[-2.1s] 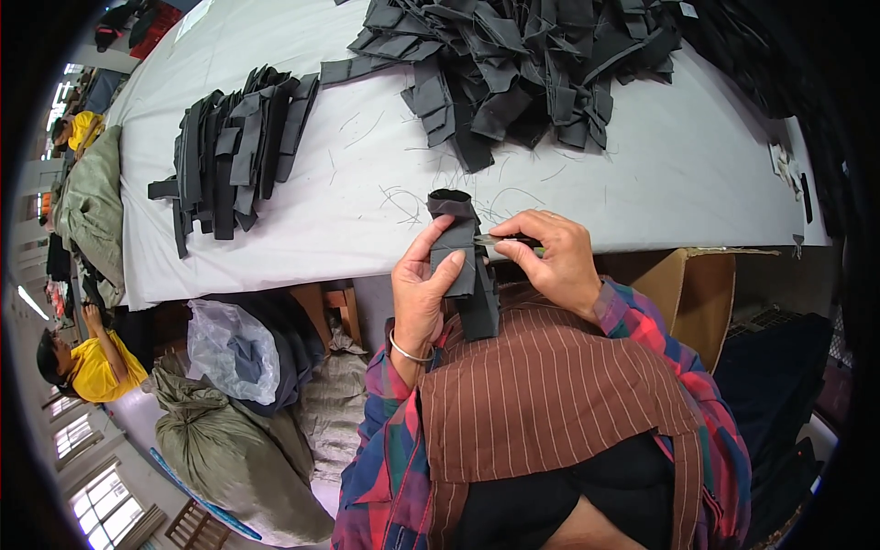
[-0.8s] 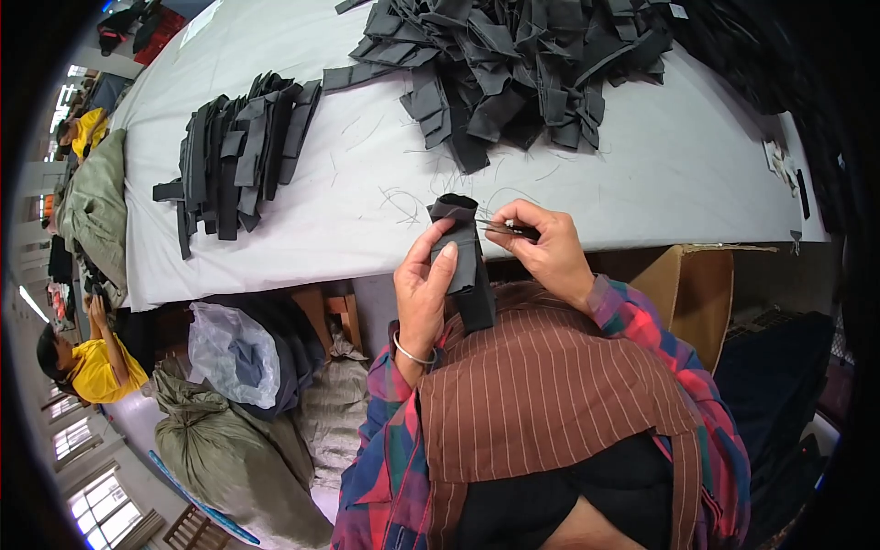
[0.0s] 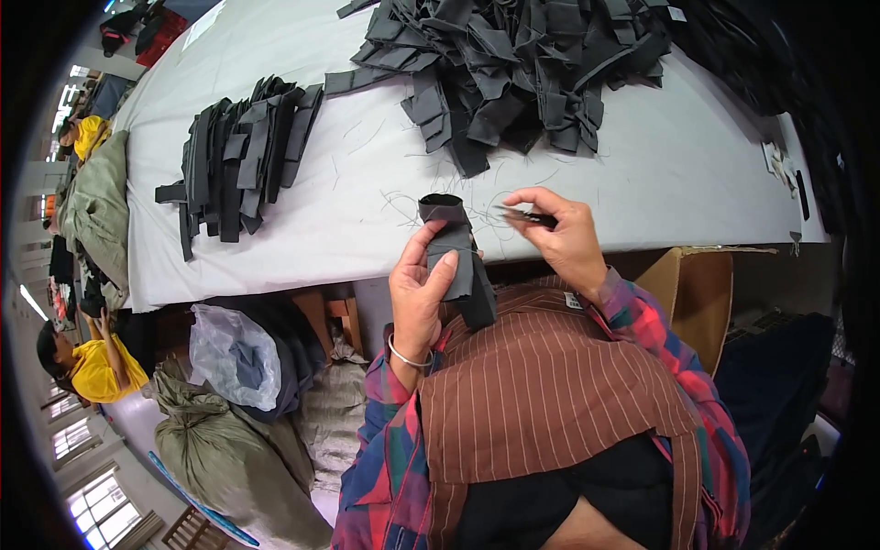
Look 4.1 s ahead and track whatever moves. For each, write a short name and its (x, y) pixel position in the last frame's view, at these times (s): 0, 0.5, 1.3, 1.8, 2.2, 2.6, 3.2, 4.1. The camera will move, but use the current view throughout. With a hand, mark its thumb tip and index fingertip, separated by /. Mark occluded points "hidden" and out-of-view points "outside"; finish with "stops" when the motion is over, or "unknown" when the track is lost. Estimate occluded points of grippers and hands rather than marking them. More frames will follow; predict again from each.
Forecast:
dark gray sewn fabric strap: (457, 258) (454, 263) (476, 235) (456, 237) (456, 254) (460, 256) (462, 258) (460, 242)
black thread snips with green ribbon: (529, 216) (571, 189) (506, 180) (489, 241) (510, 202) (499, 221) (499, 230) (527, 223)
left hand: (454, 255)/(442, 219) (442, 255)/(439, 223) (476, 257)/(465, 221) (440, 221)/(450, 221) (442, 231)/(450, 228) (445, 235)/(453, 235) (448, 238)/(456, 238) (454, 275)/(449, 248)
right hand: (515, 221)/(512, 208) (555, 191)/(558, 187) (482, 191)/(488, 181) (489, 233)/(469, 223) (506, 220)/(498, 193) (505, 227)/(497, 210) (503, 236)/(496, 221) (514, 238)/(507, 219)

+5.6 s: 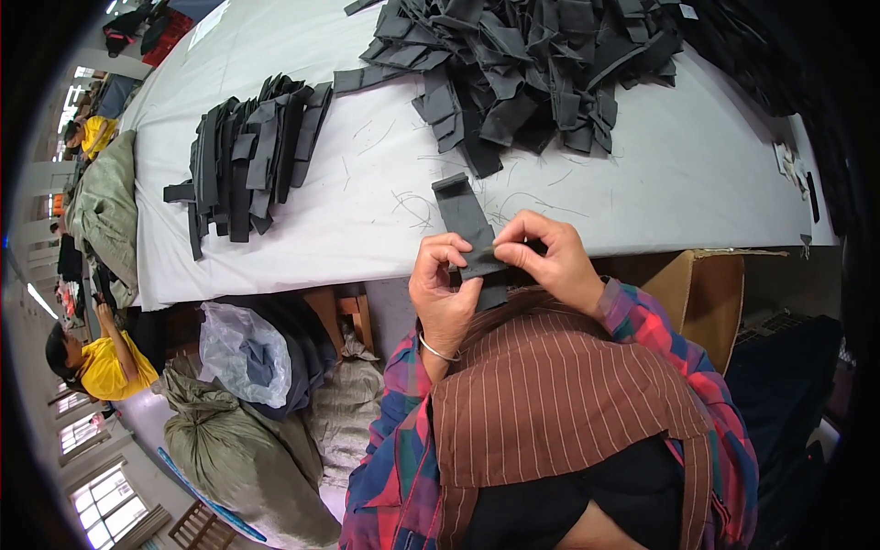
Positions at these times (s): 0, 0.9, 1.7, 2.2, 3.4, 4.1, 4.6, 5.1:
dark gray sewn fabric strap: (472, 239) (476, 239) (476, 237) (483, 239) (483, 240) (483, 242) (469, 239) (496, 222)
black thread snips with green ribbon: (532, 245) (502, 289) (515, 230) (502, 241) (504, 243) (536, 196) (574, 181) (522, 158)
left hand: (475, 272)/(458, 260) (461, 258)/(461, 242) (475, 266)/(467, 239) (481, 272)/(479, 244) (479, 268)/(478, 243) (477, 279)/(476, 256) (466, 281)/(464, 265) (479, 266)/(461, 231)
right hand: (496, 254)/(498, 242) (510, 285)/(492, 280) (512, 235)/(511, 222) (506, 249)/(502, 233) (503, 248)/(496, 229) (524, 205)/(511, 166) (549, 189)/(550, 177) (493, 178)/(492, 175)

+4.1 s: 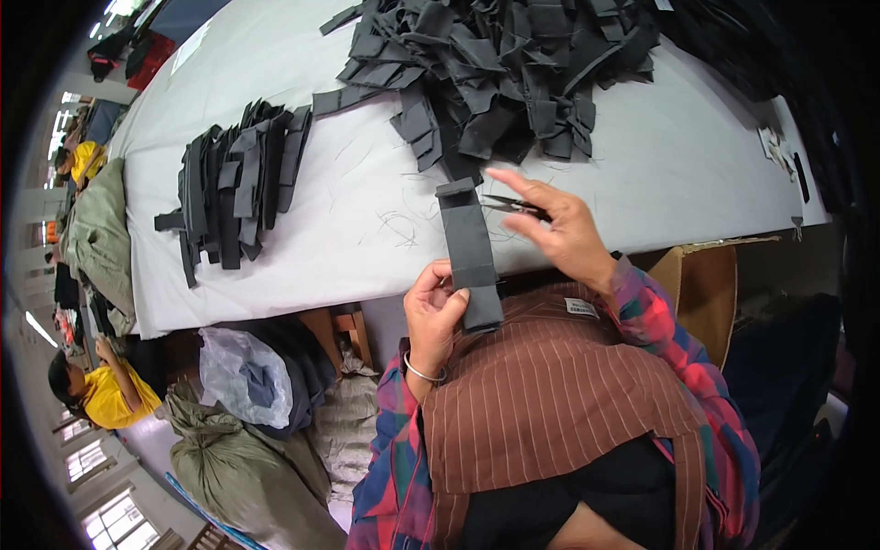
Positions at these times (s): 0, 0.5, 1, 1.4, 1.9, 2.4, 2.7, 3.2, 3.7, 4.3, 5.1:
dark gray sewn fabric strap: (470, 256) (456, 253) (482, 235) (471, 263) (459, 266) (457, 253) (462, 254) (440, 238) (449, 223) (447, 252) (465, 248)
black thread snips with green ribbon: (520, 208) (558, 188) (505, 170) (504, 206) (508, 240) (507, 231) (503, 230) (496, 266) (477, 252) (485, 233) (507, 238)
left hand: (466, 293)/(464, 270) (456, 296)/(453, 280) (468, 280)/(448, 246) (440, 234)/(443, 252) (419, 239)/(432, 232) (435, 262)/(428, 245) (443, 275)/(435, 273) (429, 251)/(411, 247) (434, 242)/(417, 220) (429, 236)/(419, 222) (452, 229)/(443, 204)
right hand: (508, 218)/(493, 179) (534, 199)/(534, 186) (476, 192)/(475, 189) (477, 222)/(471, 205) (495, 248)/(492, 236) (483, 244)/(477, 225) (497, 226)/(490, 214) (470, 282)/(452, 227) (480, 272)/(462, 216) (471, 252)/(457, 242) (504, 245)/(502, 231)

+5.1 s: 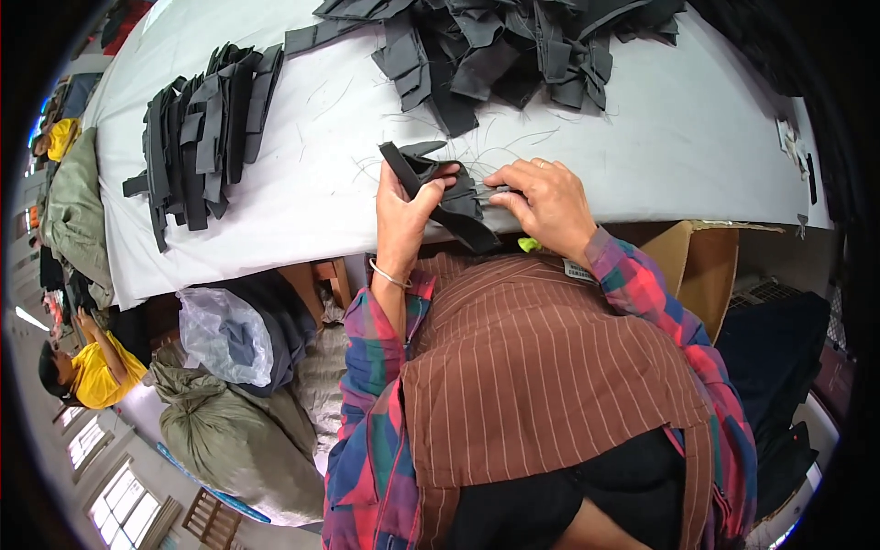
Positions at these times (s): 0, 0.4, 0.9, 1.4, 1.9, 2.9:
dark gray sewn fabric strap: (451, 201) (449, 202) (450, 204) (451, 206) (433, 204) (396, 228)
black thread snips with green ribbon: (499, 191) (488, 194) (483, 199) (498, 199) (513, 200) (512, 211)
left hand: (437, 180)/(427, 151) (436, 185)/(425, 155) (437, 192)/(424, 160) (436, 193)/(423, 161) (426, 212)/(406, 171) (380, 211)/(365, 183)
right hand: (496, 199)/(494, 184) (495, 200)/(491, 187) (484, 200)/(478, 187) (474, 204)/(470, 194) (503, 215)/(498, 195) (482, 224)/(477, 223)

